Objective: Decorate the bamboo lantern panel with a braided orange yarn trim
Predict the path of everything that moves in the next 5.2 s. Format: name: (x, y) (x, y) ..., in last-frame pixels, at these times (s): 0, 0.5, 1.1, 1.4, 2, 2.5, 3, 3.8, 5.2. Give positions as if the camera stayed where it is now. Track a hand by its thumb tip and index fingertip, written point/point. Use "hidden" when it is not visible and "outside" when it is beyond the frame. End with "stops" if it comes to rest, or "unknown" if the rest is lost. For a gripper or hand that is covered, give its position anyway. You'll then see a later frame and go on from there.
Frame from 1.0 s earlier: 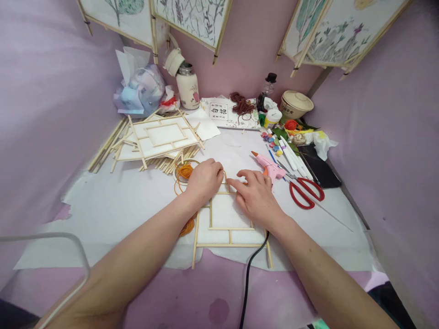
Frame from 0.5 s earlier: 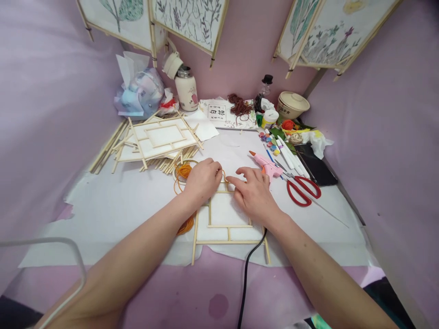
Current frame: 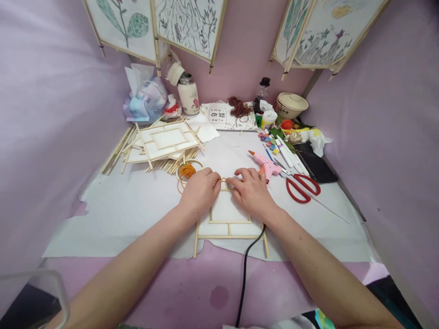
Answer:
pink hot glue gun: (267, 165) (267, 165) (267, 165) (267, 165) (267, 165) (267, 165) (267, 165) (267, 165) (257, 163)
left hand: (219, 179)/(219, 183) (219, 188)/(219, 193) stops
right hand: (235, 187)/(228, 183) (235, 187)/(227, 182) (235, 188)/(226, 181) (235, 188)/(225, 179) (235, 188)/(226, 179) (235, 189)/(226, 182) (245, 182)/(236, 175) (237, 187)/(227, 177) (258, 172)/(257, 174)

